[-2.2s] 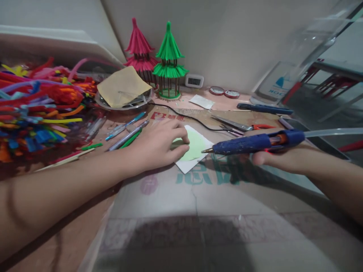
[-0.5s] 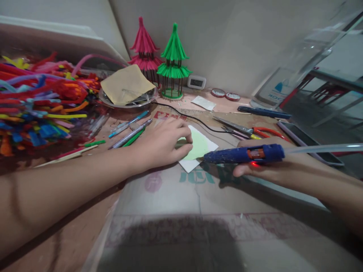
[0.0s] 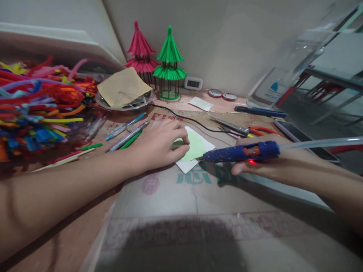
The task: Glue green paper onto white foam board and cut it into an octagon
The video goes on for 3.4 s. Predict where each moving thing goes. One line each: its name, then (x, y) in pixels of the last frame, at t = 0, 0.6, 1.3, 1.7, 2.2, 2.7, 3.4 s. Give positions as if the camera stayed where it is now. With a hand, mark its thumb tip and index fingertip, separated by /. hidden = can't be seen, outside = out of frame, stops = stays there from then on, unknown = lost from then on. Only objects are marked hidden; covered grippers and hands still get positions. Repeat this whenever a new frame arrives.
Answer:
blue hot glue gun: (244, 153) (264, 105) (213, 90) stops
right hand: (229, 173)/(235, 166) (251, 116)/(242, 131) (212, 99)/(215, 99) (232, 107)/(228, 110) (211, 156)/(194, 157) (210, 157)/(195, 157) (207, 159)/(193, 159)

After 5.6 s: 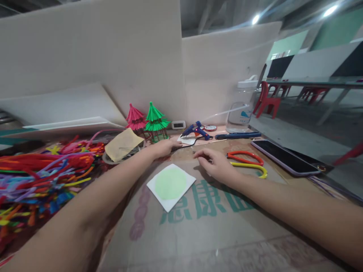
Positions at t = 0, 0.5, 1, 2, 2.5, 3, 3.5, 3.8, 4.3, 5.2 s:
left hand: (172, 147)/(183, 146) (168, 148)/(172, 150) (209, 170)/(219, 174) unknown
right hand: (201, 158)/(194, 159) (199, 159)/(193, 160) (204, 152)/(199, 152) (200, 157)/(195, 157) (199, 158)/(194, 159) (199, 160)/(193, 161) (200, 158)/(195, 158) (199, 158)/(193, 160) stops

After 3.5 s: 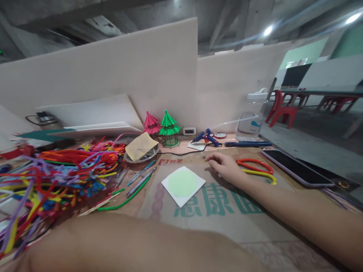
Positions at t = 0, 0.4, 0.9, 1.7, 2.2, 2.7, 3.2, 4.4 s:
right hand: (210, 162)/(205, 162) (209, 162)/(203, 163) (209, 164)/(203, 165) (209, 164)/(203, 165) (215, 153)/(210, 153) (213, 160)/(215, 159) (218, 155)/(221, 154) (221, 185)/(208, 182)

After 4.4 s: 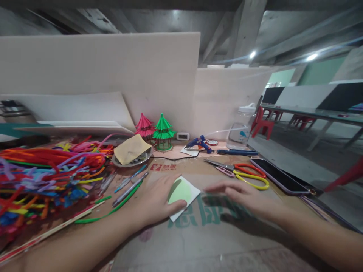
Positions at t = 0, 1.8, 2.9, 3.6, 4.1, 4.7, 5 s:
white foam board with green paper: (181, 195) (176, 190) (181, 190) (183, 191) (183, 189) stops
left hand: (185, 201)/(179, 175) (178, 183)/(178, 171) (180, 212)/(185, 188) (181, 210)/(186, 187) (183, 199)/(186, 188) (185, 208)/(184, 183) (184, 210)/(184, 175)
right hand: (218, 192)/(204, 188) (209, 239)/(241, 247) (196, 200)/(186, 207) (199, 197)/(191, 207) (198, 198)/(186, 204) (200, 194)/(192, 202) (200, 172)/(197, 166)

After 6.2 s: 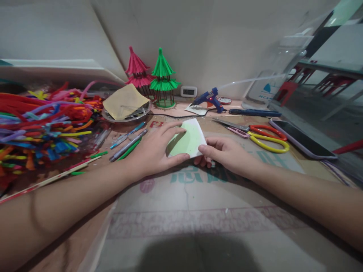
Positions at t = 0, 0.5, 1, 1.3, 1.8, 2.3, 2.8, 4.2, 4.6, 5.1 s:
white foam board with green paper: (187, 141) (190, 132) (192, 130) (191, 129) (191, 131) (196, 131) (199, 134) (196, 128) (182, 139) (176, 121)
small pink thread snips: (238, 132) (238, 132) (238, 132) (238, 132) (238, 132) (238, 132) (238, 132) (238, 132) (238, 132) (228, 127)
left hand: (188, 157)/(186, 132) (177, 131)/(176, 121) (173, 128)/(177, 123) (179, 136)/(176, 124) (168, 124)/(172, 132) (175, 143)/(173, 139) (177, 140)/(169, 149) (176, 133)/(167, 147) (176, 129)/(171, 130) (176, 126)/(167, 123)
right hand: (194, 149)/(196, 158) (208, 125)/(209, 138) (203, 131)/(202, 135) (202, 132)/(202, 134) (205, 132)/(202, 138) (213, 128)/(210, 132) (215, 122)/(208, 122) (208, 126)/(202, 125) (201, 135)/(194, 140) (235, 128)/(230, 128)

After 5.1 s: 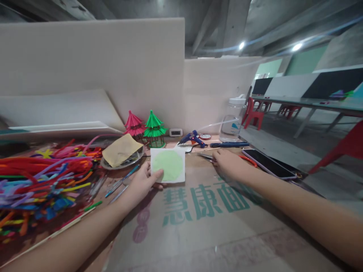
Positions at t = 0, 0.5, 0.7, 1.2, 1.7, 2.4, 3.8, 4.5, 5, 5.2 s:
white foam board with green paper: (168, 165) (167, 165) (166, 163) (166, 163) (165, 160) (170, 164) (171, 165) (172, 166) (177, 171) (178, 173)
scissors with red and yellow handles: (235, 158) (235, 158) (223, 160) (225, 161) (222, 165) (215, 174) stops
small pink thread snips: (213, 162) (205, 167) (209, 172) stops
left hand: (168, 170)/(161, 166) (165, 167)/(160, 165) (166, 168)/(159, 163) (162, 166)/(161, 163) (161, 168)/(157, 164) (166, 171)/(163, 170) (166, 172)/(164, 167) (167, 172)/(165, 168) (169, 176)/(168, 171) (171, 179)/(169, 174)
right hand: (218, 161)/(215, 162) (206, 167)/(207, 168) (224, 164)/(217, 159) (237, 168)/(221, 159) unknown

